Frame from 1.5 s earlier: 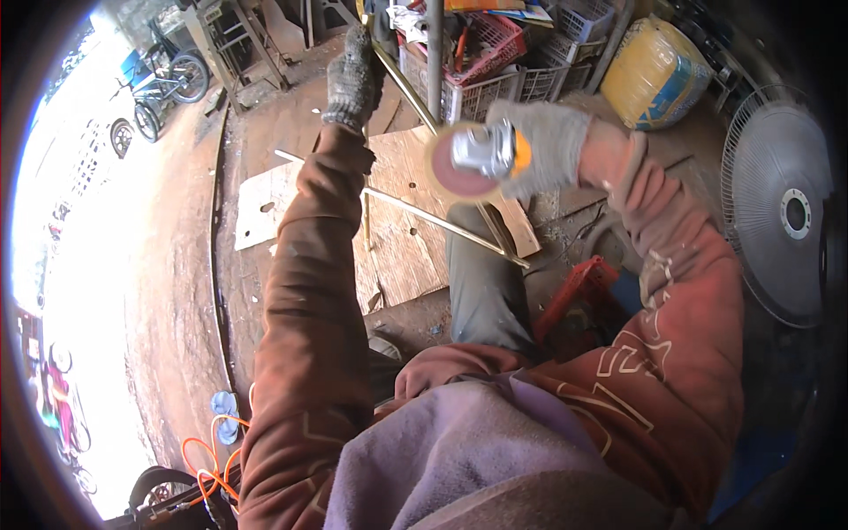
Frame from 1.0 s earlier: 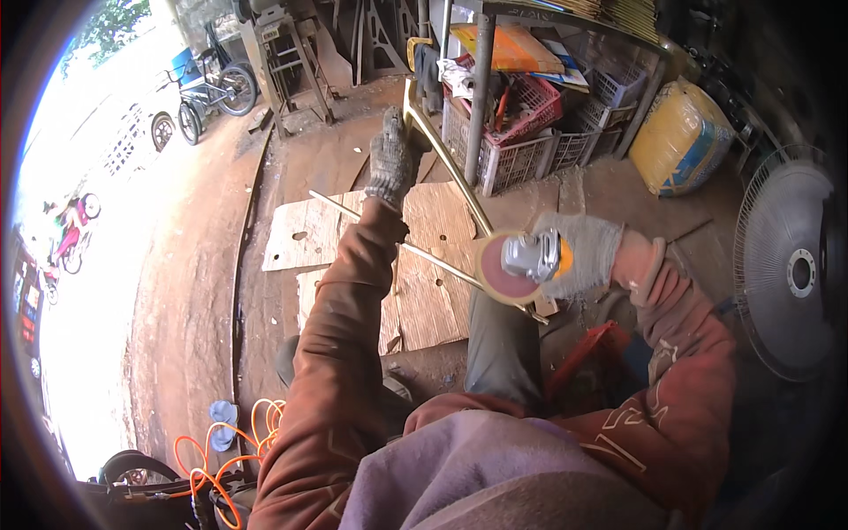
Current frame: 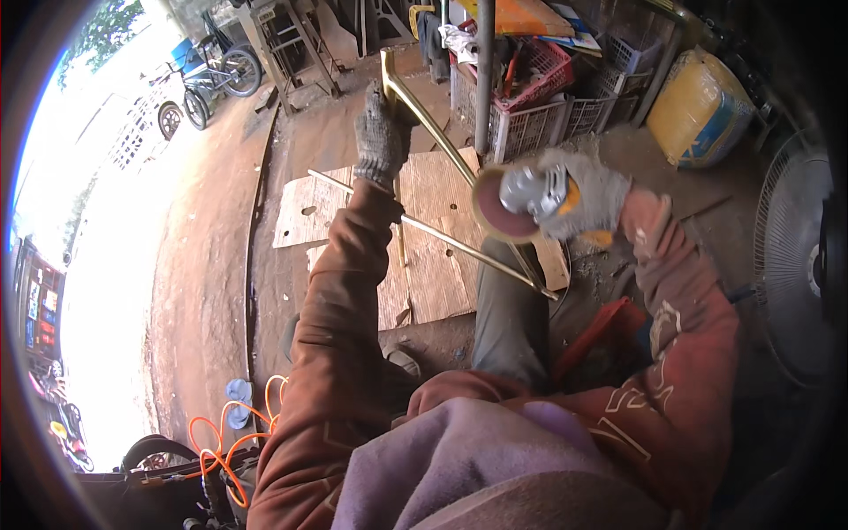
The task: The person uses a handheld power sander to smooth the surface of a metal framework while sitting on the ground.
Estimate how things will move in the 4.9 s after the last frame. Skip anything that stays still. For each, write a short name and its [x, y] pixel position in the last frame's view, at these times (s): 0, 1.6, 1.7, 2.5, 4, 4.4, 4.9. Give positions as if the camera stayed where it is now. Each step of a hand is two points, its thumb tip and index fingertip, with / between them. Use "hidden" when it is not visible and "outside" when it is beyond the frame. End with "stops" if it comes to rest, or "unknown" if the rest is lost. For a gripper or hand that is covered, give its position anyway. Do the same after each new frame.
yellow angle grinder with sanding disc: [546, 193] [592, 259] [592, 259] [447, 279] [444, 301] [469, 280] [491, 244]
brass-colored metal rod frame: [456, 162] [422, 148] [418, 146] [340, 194] [397, 169] [409, 163] [413, 167]
left hand: [370, 84]/[389, 94] [308, 68]/[323, 85] [301, 61]/[315, 77] [308, 77]/[313, 99] [373, 24]/[376, 36] [414, 34]/[413, 52] [404, 57]/[407, 76]
right hand: [546, 226]/[536, 180] [585, 299]/[581, 239] [583, 297]/[579, 236] [454, 307]/[444, 257] [456, 320]/[444, 279] [476, 302]/[470, 260] [494, 261]/[492, 219]

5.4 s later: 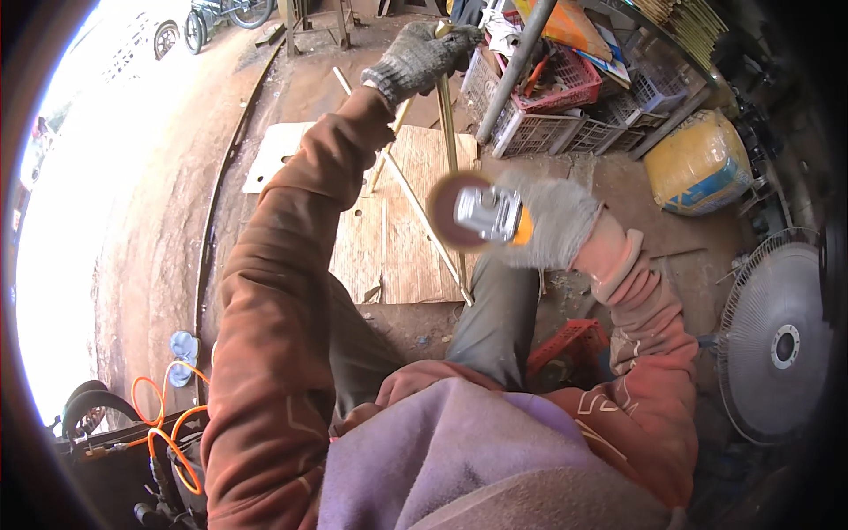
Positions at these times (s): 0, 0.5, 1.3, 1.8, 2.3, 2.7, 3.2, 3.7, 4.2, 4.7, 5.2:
yellow angle grinder with sanding disc: [501, 216] [498, 193] [496, 236] [490, 263] [424, 261] [379, 286] [366, 280] [384, 269] [357, 212] [383, 143] [392, 96]
brass-colored metal rod frame: [449, 143] [451, 131] [454, 150] [381, 185] [329, 153] [322, 163] [318, 157] [338, 136] [311, 133] [317, 164] [331, 145]
left hand: [478, 37]/[479, 45] [487, 40]/[479, 50] [488, 47]/[479, 60] [415, 30]/[397, 58] outside/[354, 14] outside/[367, 15] outside/[371, 5] outside/[359, 16] outside/[355, 25] [383, 3]/[372, 36] outside/[383, 21]
right hand: [506, 243]/[506, 192] [501, 225]/[507, 165] [504, 260]/[505, 208] [488, 286]/[488, 233] [425, 297]/[424, 235] [389, 308]/[385, 264] [379, 297]/[374, 257] [381, 288]/[381, 244] [362, 247]/[373, 186] [369, 183]/[373, 138] [381, 141]/[397, 84]

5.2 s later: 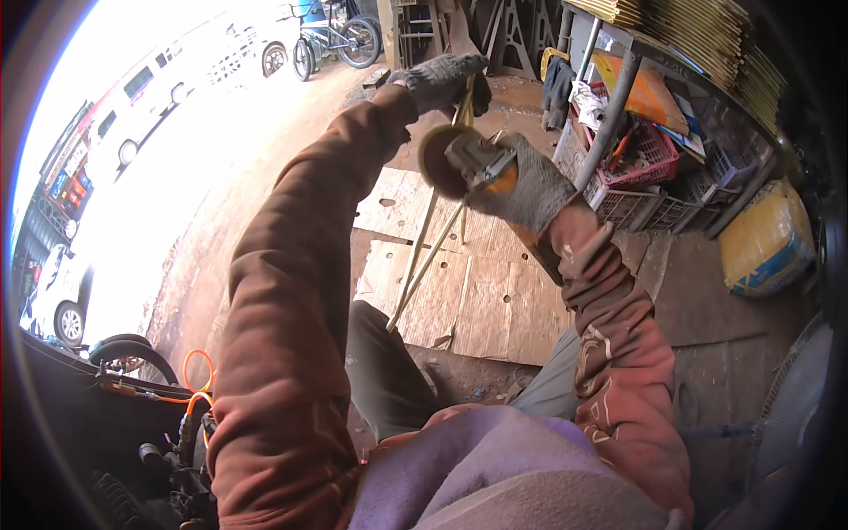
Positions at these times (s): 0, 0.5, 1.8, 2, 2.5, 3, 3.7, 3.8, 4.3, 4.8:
yellow angle grinder with sanding disc: [489, 167] [502, 156] [466, 201] [427, 300] [430, 298] [494, 162] [483, 223] [482, 213] [475, 228] [456, 305]
brass-colored metal rod frame: [432, 201] [430, 199] [421, 232] [438, 196] [439, 196] [427, 193] [434, 173] [420, 208] [419, 216] [439, 202]
left hand: [485, 58]/[484, 95] [482, 66]/[480, 95] [462, 46]/[470, 75] [464, 45]/[473, 75] [466, 51]/[475, 80] [466, 66]/[473, 101] [476, 68]/[482, 101] [471, 65]/[475, 99] [472, 66]/[476, 103] [469, 57]/[474, 83]
right hand: [476, 206]/[494, 156] [477, 192]/[502, 151] [460, 239]/[463, 189] [432, 322]/[438, 272] [432, 316]/[444, 274] [479, 203]/[498, 160] [465, 244]/[480, 204] [463, 230]/[478, 197] [462, 224]/[472, 198] [445, 329]/[458, 288]

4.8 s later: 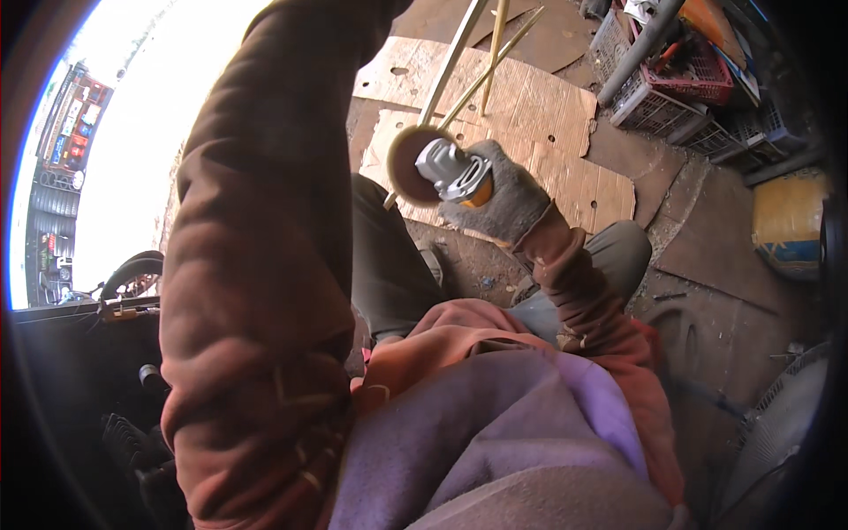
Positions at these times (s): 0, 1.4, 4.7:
yellow angle grinder with sanding disc: [465, 179] [441, 222] [598, 134]
brass-colored metal rod frame: [450, 60] [442, 85] [475, 119]
right hand: [450, 206]/[469, 159] [428, 249]/[446, 199] [581, 171]/[587, 109]

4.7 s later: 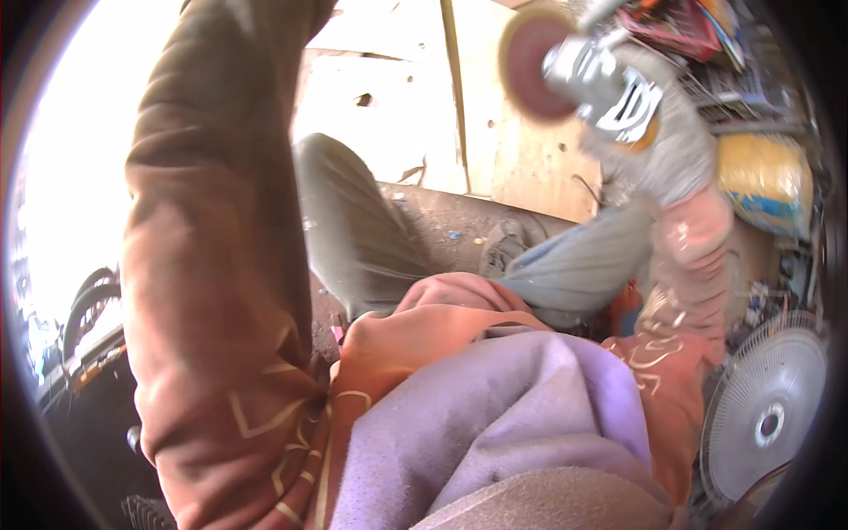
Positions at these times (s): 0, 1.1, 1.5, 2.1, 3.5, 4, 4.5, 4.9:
yellow angle grinder with sanding disc: [617, 101] [652, 300] [647, 282] [640, 285] [648, 285] [645, 302] [635, 285] [633, 288]
brass-colored metal rod frame: [453, 66] [596, 146] [609, 150] [617, 157] [616, 163] [621, 171] [635, 164] [641, 165]
right hand: [594, 139]/[606, 70] [636, 327]/[652, 281] [634, 314]/[647, 269] [633, 317]/[648, 274] [641, 322]/[648, 280] [637, 334]/[652, 288] [632, 317]/[649, 273] [622, 316]/[645, 269]

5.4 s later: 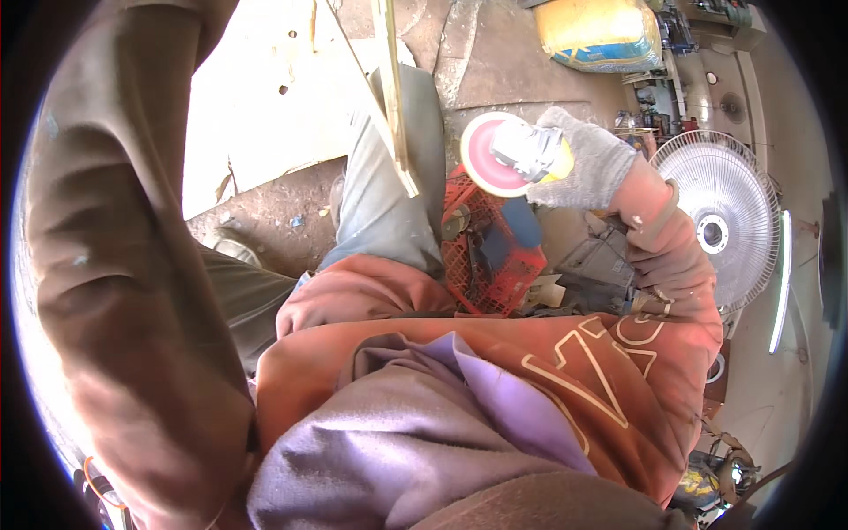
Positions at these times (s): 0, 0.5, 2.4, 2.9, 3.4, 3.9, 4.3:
yellow angle grinder with sanding disc: [541, 154] [543, 170] [484, 170] [480, 192] [526, 124] [420, 39] [424, 51]
brass-colored metal rod frame: [390, 73] [318, 34] hidden hidden [284, 81] [221, 114] [281, 42]
right hand: [537, 194]/[539, 139] [535, 207]/[526, 166] [493, 210]/[480, 164] [489, 232]/[475, 181] [514, 131]/[502, 95] [480, 14]/outside [470, 28]/[421, 1]

